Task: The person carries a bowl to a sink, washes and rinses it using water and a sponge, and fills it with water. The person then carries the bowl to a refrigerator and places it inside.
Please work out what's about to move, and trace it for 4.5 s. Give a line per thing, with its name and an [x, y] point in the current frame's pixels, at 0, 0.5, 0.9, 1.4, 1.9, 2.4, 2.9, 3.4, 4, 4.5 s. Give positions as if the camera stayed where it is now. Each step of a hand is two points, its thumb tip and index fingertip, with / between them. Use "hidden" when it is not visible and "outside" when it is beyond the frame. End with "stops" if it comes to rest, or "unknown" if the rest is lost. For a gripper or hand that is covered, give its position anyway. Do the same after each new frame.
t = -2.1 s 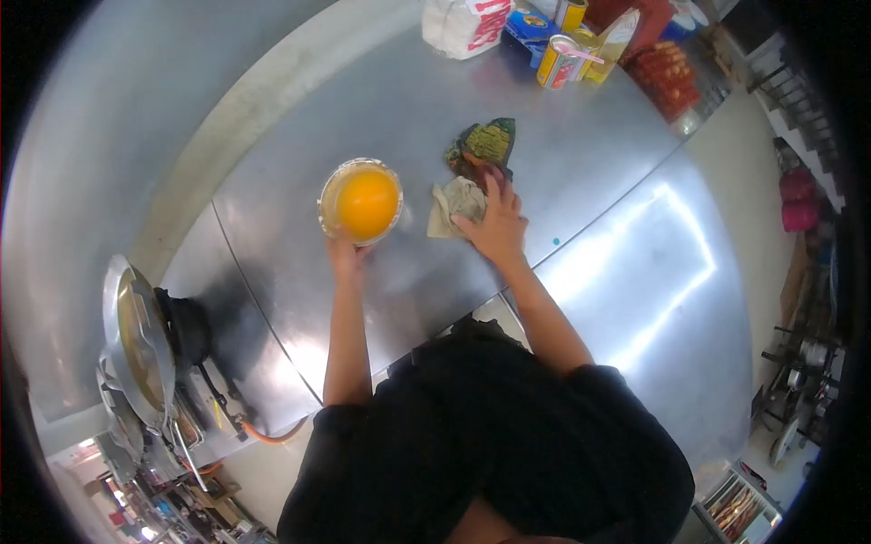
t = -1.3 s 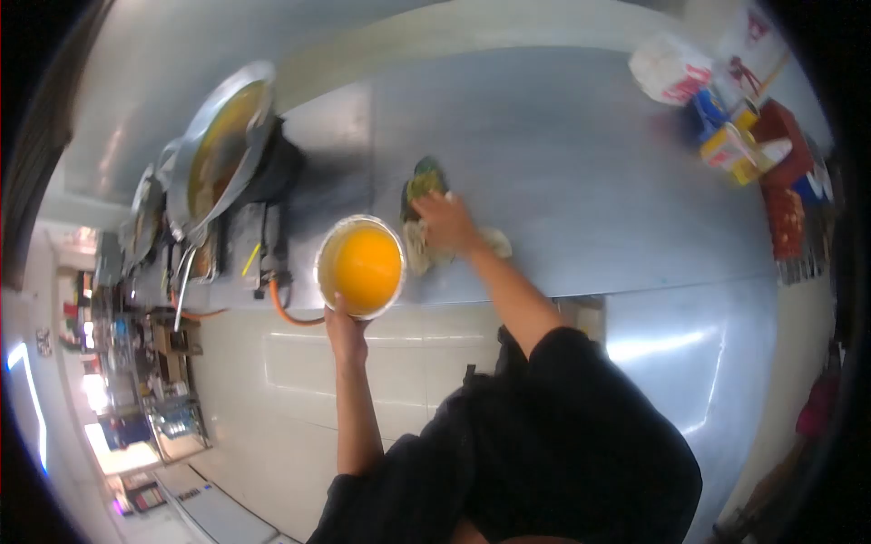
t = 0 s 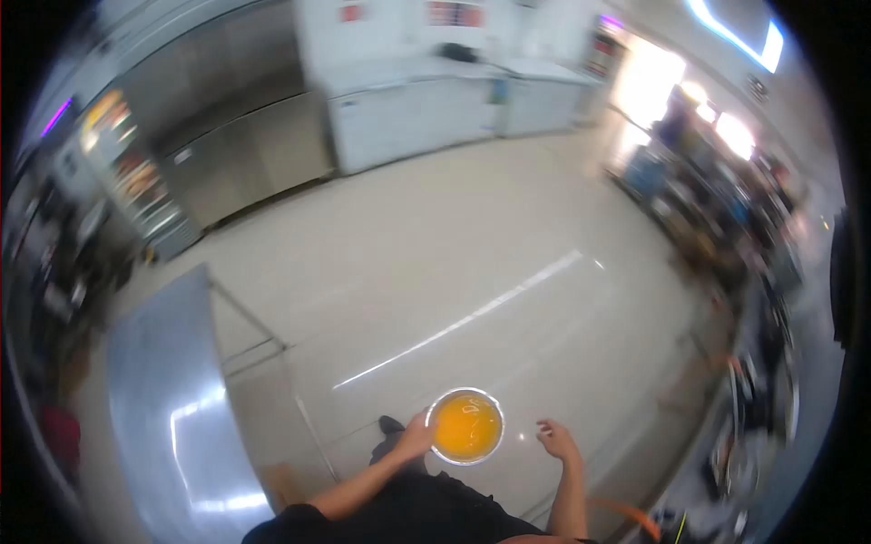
stainless steel bowl: [464, 426] [412, 368] [396, 389] [233, 413] [141, 404] [97, 418] [71, 429] [58, 429] [43, 370] [45, 328]
left hand: [433, 412]/[435, 401] [392, 391]/[382, 382] [388, 417]/[376, 412] [234, 444]/[231, 440] [142, 422]/[144, 426] [96, 426]/[99, 432] [69, 432]/[75, 439] [57, 434]/[59, 437] [41, 375]/[43, 376] [45, 332]/[43, 327]
right hand: [540, 430]/[542, 417] [543, 390]/[543, 392] [499, 259]/[499, 257] [373, 301]/[373, 294] [257, 294]/[262, 292] [135, 352]/[137, 351] [112, 363]/[114, 360] [56, 404]/[56, 405] [63, 375]/[64, 375] [47, 332]/[49, 332]

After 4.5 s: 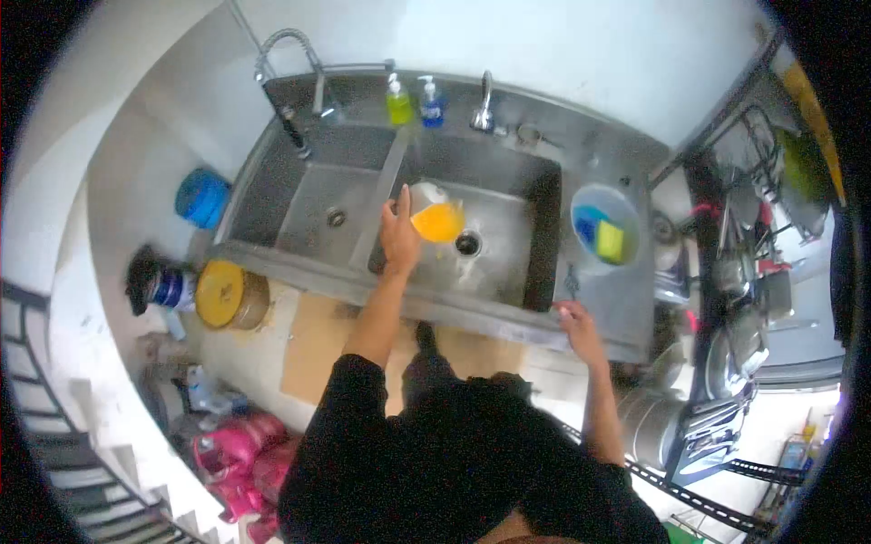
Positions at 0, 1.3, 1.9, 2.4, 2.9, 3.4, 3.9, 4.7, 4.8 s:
stainless steel bowl: [433, 212] [465, 184] [466, 179] [460, 191] [462, 188] [470, 171] [466, 179] stops
left hand: [411, 221]/[405, 190] [451, 186]/[450, 188] [452, 183]/[451, 183] [446, 197]/[446, 198] [449, 194]/[450, 195] [457, 178]/[460, 178] [456, 184]/[456, 186] stops
right hand: [564, 311]/[559, 308] [511, 187]/[509, 192] [511, 149]/[510, 142] [489, 123]/[491, 114] [486, 119]/[482, 113] [485, 125]/[484, 116] [488, 135]/[490, 130] [500, 121]/[485, 119] [500, 122]/[485, 120]

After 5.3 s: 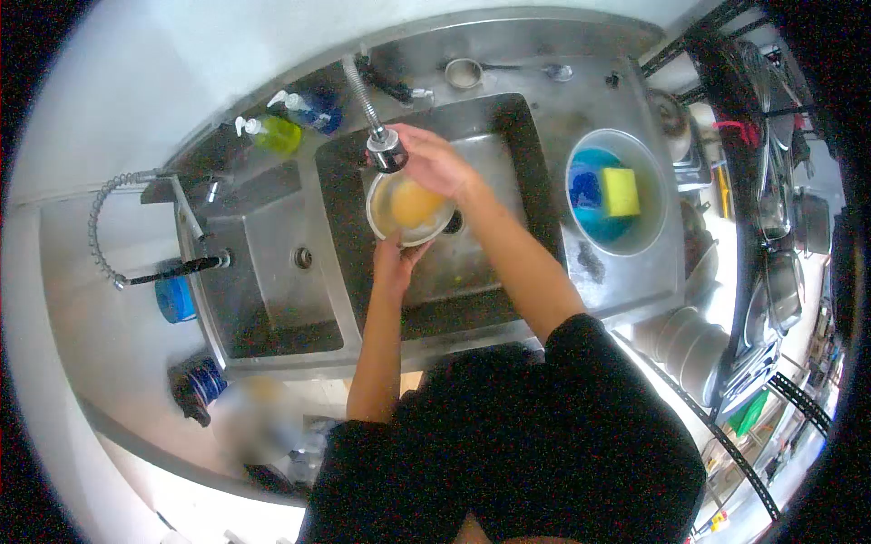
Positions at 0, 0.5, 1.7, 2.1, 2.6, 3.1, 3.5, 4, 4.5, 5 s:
stainless steel bowl: [410, 205] [407, 201] [411, 200] [417, 200] [414, 194] [418, 203] [418, 200] [401, 183] [404, 187] [412, 210]
left hand: [400, 227]/[397, 214] [397, 228]/[396, 216] [400, 227]/[392, 219] [406, 223]/[396, 217] [404, 219]/[392, 213] [409, 228]/[396, 218] [410, 227]/[400, 217] [395, 212]/[383, 203] [398, 215]/[386, 207] [405, 239]/[392, 227]
right hand: [404, 135]/[379, 132] [426, 108]/[407, 107] [331, 79]/[343, 69] [334, 69]/[341, 73] [333, 88]/[338, 72] [330, 73]/[344, 72] [335, 68]/[354, 76] [335, 69]/[351, 74] [327, 78]/[339, 74] [410, 105]/[408, 84]

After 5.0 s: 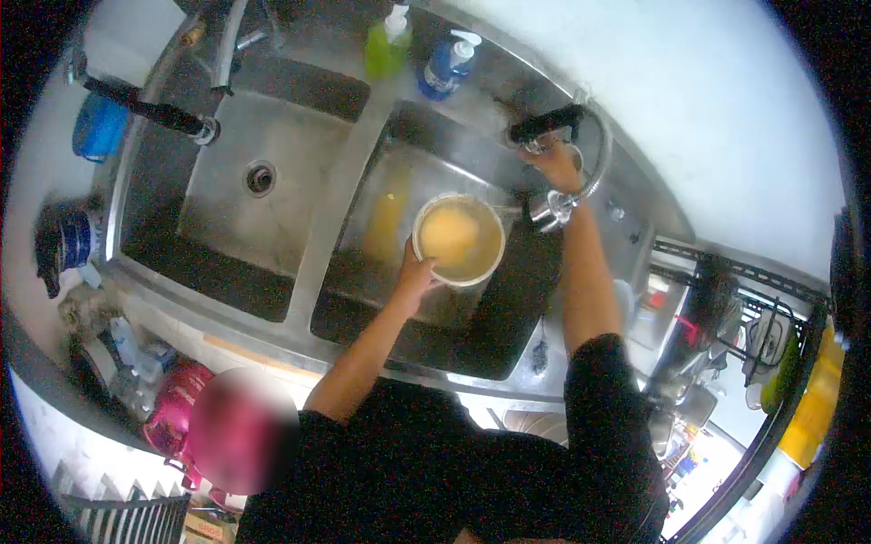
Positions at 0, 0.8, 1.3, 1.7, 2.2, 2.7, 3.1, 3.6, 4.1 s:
stainless steel bowl: [459, 239] [463, 238] [460, 249] [462, 251] [476, 238] [474, 232] [473, 221] [480, 220] [503, 213]
left hand: [438, 262]/[422, 236] [442, 261]/[423, 232] [436, 273]/[419, 243] [443, 271]/[426, 249] [461, 265]/[450, 243] [457, 260]/[443, 236] [460, 249]/[450, 230] [459, 229]/[452, 209] [473, 214]/[485, 192]
right hand: [526, 153]/[536, 134] [514, 135]/[524, 115] [522, 147]/[527, 122] [516, 145]/[518, 122] [508, 139]/[513, 124] [512, 136]/[512, 121] [506, 140]/[512, 119] [567, 193]/[576, 178] [542, 203]/[541, 196]

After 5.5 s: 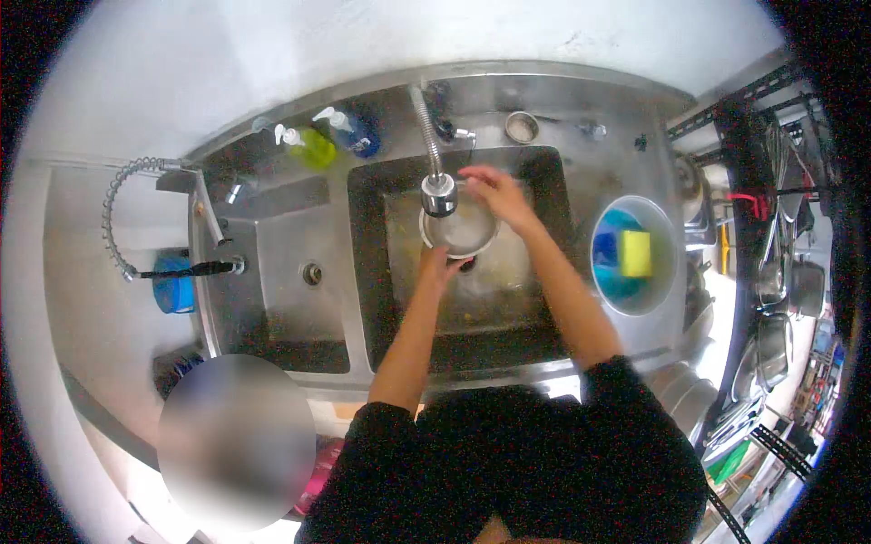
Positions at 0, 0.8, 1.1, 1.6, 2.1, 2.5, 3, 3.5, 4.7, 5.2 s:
stainless steel bowl: [459, 220] [457, 226] [459, 227] [449, 219] [425, 226] [440, 219] [445, 229] [429, 210] [469, 221] [481, 216]
yellow sponge with blue scouring pad: [630, 253] [630, 253] [630, 253] [630, 253] [630, 253] [630, 253] [630, 253] [630, 253] [633, 242] [532, 239]
left hand: [447, 244]/[443, 231] [447, 254]/[441, 235] [447, 254]/[439, 236] [437, 249]/[427, 230] [417, 250]/[412, 240] [448, 241]/[458, 234] [433, 230]/[431, 216] [430, 219]/[421, 208] [450, 246]/[453, 235] [441, 230]/[444, 225]
right hand: [470, 183]/[462, 175] [448, 199]/[433, 173] [484, 171]/[468, 159] [483, 175]/[477, 171] [449, 215]/[454, 193] [422, 209]/[416, 178] [456, 213]/[428, 200] [429, 200]/[403, 190] [631, 244]/[646, 222] [457, 247]/[453, 231]

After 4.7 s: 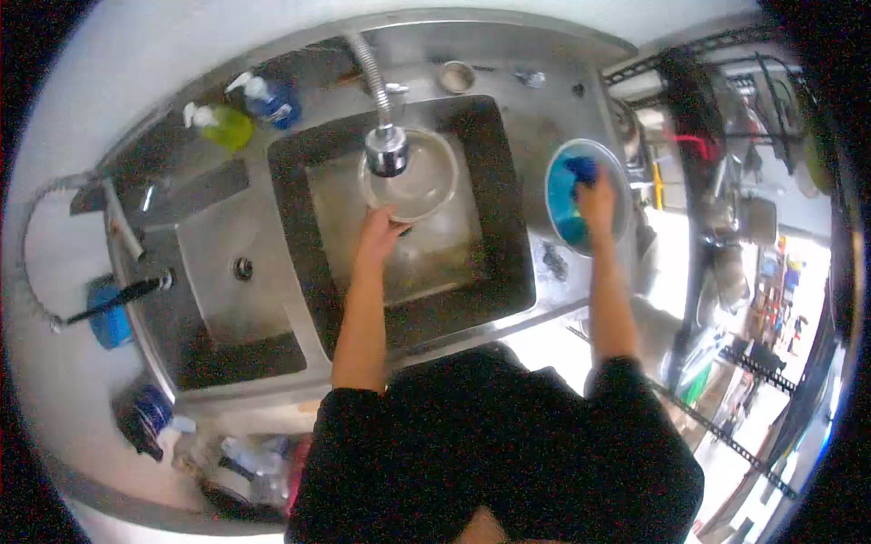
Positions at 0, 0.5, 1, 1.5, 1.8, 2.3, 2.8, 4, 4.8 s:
stainless steel bowl: [410, 175] [423, 169] [399, 178] [374, 163] [380, 186] [409, 188] [387, 191] [375, 195] [374, 188]
yellow sponge with blue scouring pad: [582, 181] [481, 185] [373, 199] [377, 211] [379, 219] [355, 178] [334, 206] [350, 219] [369, 220]
left hand: [394, 203]/[394, 192] [383, 188]/[384, 183] [363, 192]/[359, 188] [348, 181]/[346, 166] [353, 191]/[372, 192] [390, 221]/[395, 213] [374, 229]/[376, 215] [364, 240]/[364, 235] [348, 198]/[355, 196]
right hand: [580, 184]/[594, 162] [403, 202]/[397, 187] [391, 220]/[383, 209] [395, 194]/[391, 187] [395, 224]/[393, 215] [359, 186]/[360, 178] [354, 200]/[333, 187] [363, 226]/[348, 214] [378, 235]/[372, 218]

